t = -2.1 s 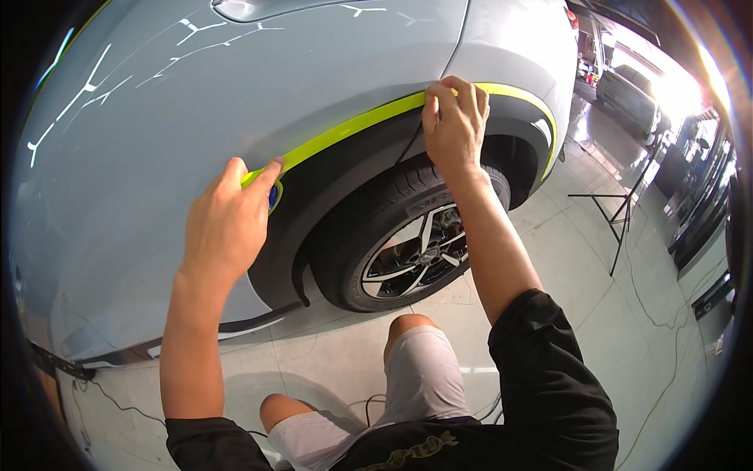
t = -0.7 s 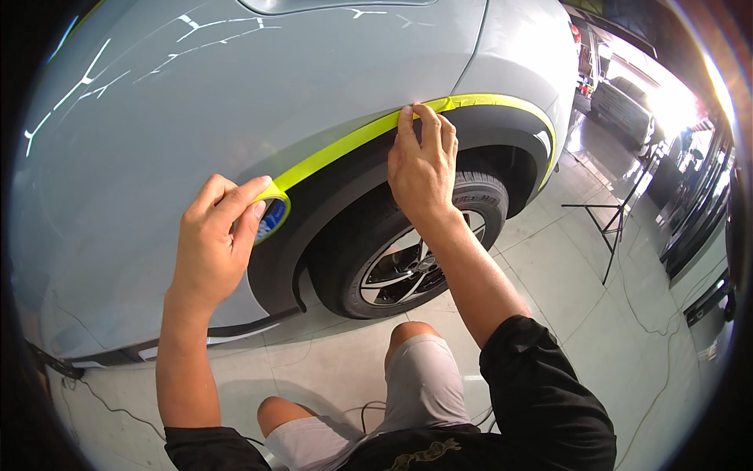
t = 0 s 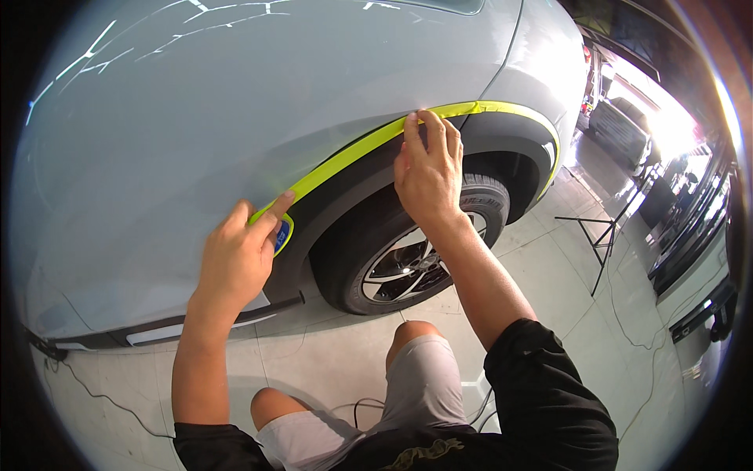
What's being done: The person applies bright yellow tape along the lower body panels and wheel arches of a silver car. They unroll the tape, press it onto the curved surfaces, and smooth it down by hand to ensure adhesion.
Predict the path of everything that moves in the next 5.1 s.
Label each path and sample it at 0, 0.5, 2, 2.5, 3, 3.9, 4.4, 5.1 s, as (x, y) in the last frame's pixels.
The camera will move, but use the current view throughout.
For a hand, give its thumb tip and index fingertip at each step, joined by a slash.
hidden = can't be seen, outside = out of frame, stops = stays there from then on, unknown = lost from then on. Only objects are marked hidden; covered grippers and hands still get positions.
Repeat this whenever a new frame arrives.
yellow masking tape roll: (278, 232) (267, 232) (260, 306) (261, 311) (250, 331) (241, 310) (242, 304) (253, 301)
left hand: (268, 227)/(289, 196) (259, 230)/(269, 201) (252, 305)/(257, 278) (256, 313)/(257, 286) (244, 335)/(244, 305) (231, 313)/(236, 285) (240, 309)/(244, 281) (257, 306)/(258, 275)
right hand: (408, 149)/(412, 116) (395, 156)/(396, 121) (329, 218)/(312, 183) (353, 193)/(332, 160) (368, 186)/(346, 153) (322, 226)/(303, 191) (335, 217)/(308, 184) (322, 233)/(292, 206)

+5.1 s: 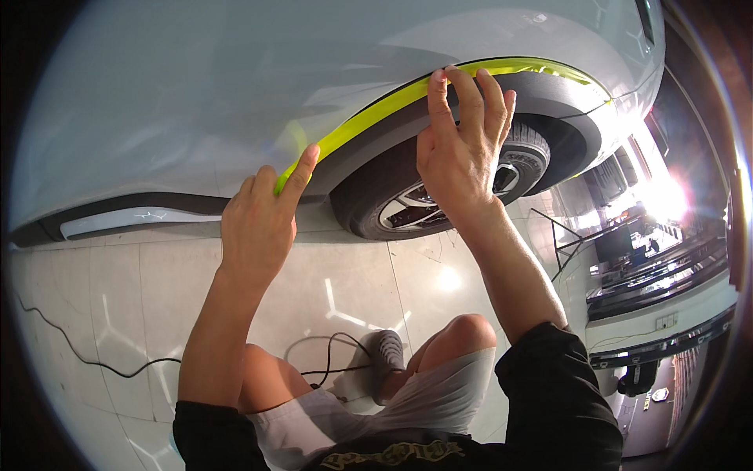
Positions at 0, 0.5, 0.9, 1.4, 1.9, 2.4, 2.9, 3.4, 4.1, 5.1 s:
yellow masking tape roll: (282, 185) (303, 179) (300, 221) (275, 230) (283, 219) (273, 243) (267, 242) (296, 226) (271, 232) (297, 215)
left hand: (278, 194)/(315, 147) (299, 194)/(328, 144) (308, 226)/(316, 189) (279, 248)/(284, 218) (285, 237)/(291, 200) (274, 256)/(282, 220) (268, 258)/(275, 218) (290, 234)/(291, 195) (275, 249)/(278, 211) (295, 224)/(287, 184)
right hand: (440, 124)/(432, 75) (398, 145)/(387, 97) (382, 150)/(372, 117) (380, 146)/(367, 118) (362, 169)/(337, 137) (398, 160)/(361, 116) (389, 158)/(353, 114) (375, 162)/(333, 125) (381, 166)/(331, 133) (353, 179)/(305, 157)

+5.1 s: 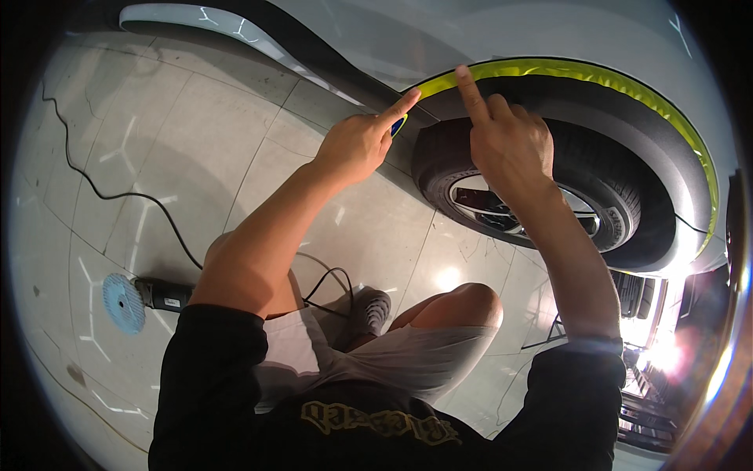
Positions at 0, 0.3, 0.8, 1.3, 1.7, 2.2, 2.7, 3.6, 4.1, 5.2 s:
yellow masking tape roll: (398, 125) (400, 124) (367, 119) (379, 127) (383, 134) (387, 160) (382, 225) (300, 220) (305, 244) (372, 459)
left hand: (386, 133)/(412, 88) (387, 134)/(412, 89) (361, 143)/(385, 106) (370, 145)/(390, 105) (378, 137)/(392, 98) (386, 137)/(396, 108) (386, 210)/(396, 193) (313, 210)/(319, 201) (313, 221)/(313, 212) (389, 457)/(370, 449)
right hand: (486, 126)/(460, 71) (467, 127)/(439, 78) (466, 130)/(437, 81) (461, 131)/(427, 84) (451, 132)/(417, 91) (436, 141)/(407, 96) (423, 131)/(405, 90) (641, 142)/(682, 133) (667, 210)/(685, 217) (501, 445)/(493, 435)

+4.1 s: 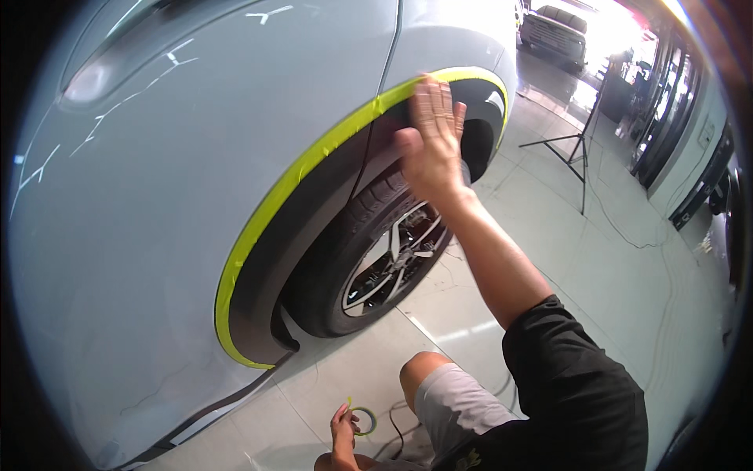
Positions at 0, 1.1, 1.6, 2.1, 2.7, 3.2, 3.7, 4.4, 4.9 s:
yellow masking tape roll: (361, 420) outside (650, 252) (639, 161) (602, 123) (617, 204) (491, 353) (474, 345) (600, 221)
silver rear left car door: (182, 165) (182, 165) (182, 165) (182, 165) (182, 165) (131, 123) (109, 82) (132, 40) (107, 69)
left hand: (348, 411)/(345, 405) outside (651, 243)/(647, 252) (635, 154)/(635, 164) (476, 83)/(462, 80) (150, 70)/(180, 101) (112, 27)/(135, 88) (127, 23)/(157, 83) (146, 89)/(168, 113)
right hand: (378, 143)/(394, 93) (618, 349)/(609, 345) (669, 280)/(660, 269) (651, 176)/(646, 170) (598, 118)/(594, 121) (602, 191)/(586, 198) (464, 318)/(398, 267) (424, 311)/(375, 267) (591, 206)/(588, 204)

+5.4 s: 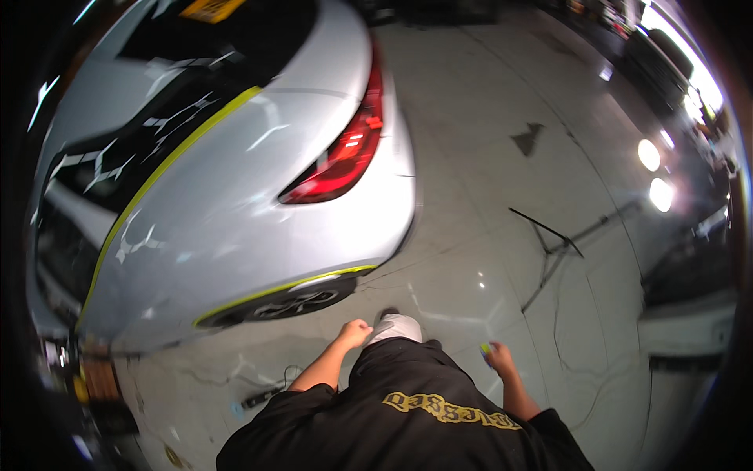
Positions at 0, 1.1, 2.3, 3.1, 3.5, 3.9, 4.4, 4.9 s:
yellow masking tape roll: (487, 350) (500, 88) (400, 15) (310, 16) (270, 31) (238, 42) (259, 58) (281, 75)
left hand: (369, 326)/(363, 325) (489, 85)/(497, 92) (392, 19)/(394, 21) (308, 24)/(308, 25) (275, 37)/(275, 38) (256, 46)/(256, 48) (289, 67)/(289, 67) (302, 86)/(304, 88)
right hand: (485, 351)/(489, 342) (508, 88)/(499, 76) (408, 10)/(401, 12) (312, 10)/(308, 13) (272, 28)/(270, 30) (238, 41)/(237, 44) (263, 46)/(266, 48) (281, 60)/(284, 61)

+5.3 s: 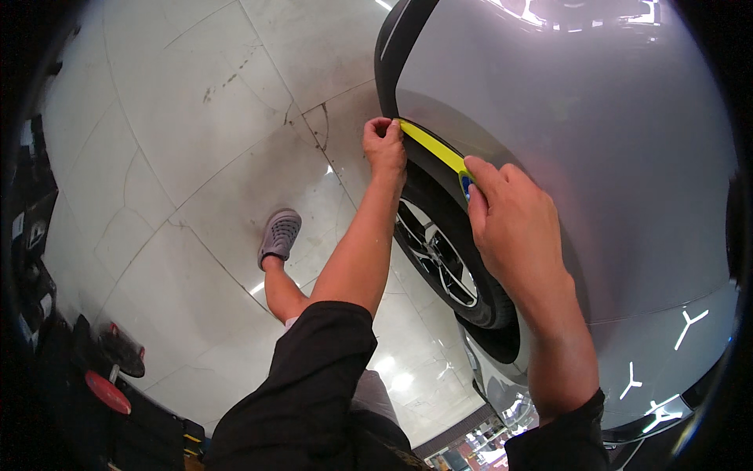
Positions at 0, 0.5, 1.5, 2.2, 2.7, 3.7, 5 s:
yellow masking tape roll: (468, 186) (469, 187) (496, 234) (535, 338) (550, 359) (538, 391) (530, 398)
left hand: (396, 119)/(390, 119) (401, 121)/(396, 117) (417, 159)/(418, 130) (436, 186)/(454, 161) (456, 209)/(476, 185) (478, 253)/(508, 236) (502, 295)/(529, 283)
right hand: (478, 194)/(478, 177) (475, 192)/(476, 168) (507, 231)/(510, 214) (546, 329)/(552, 300) (548, 363)/(564, 334) (536, 388)/(550, 368) (532, 391)/(542, 376)

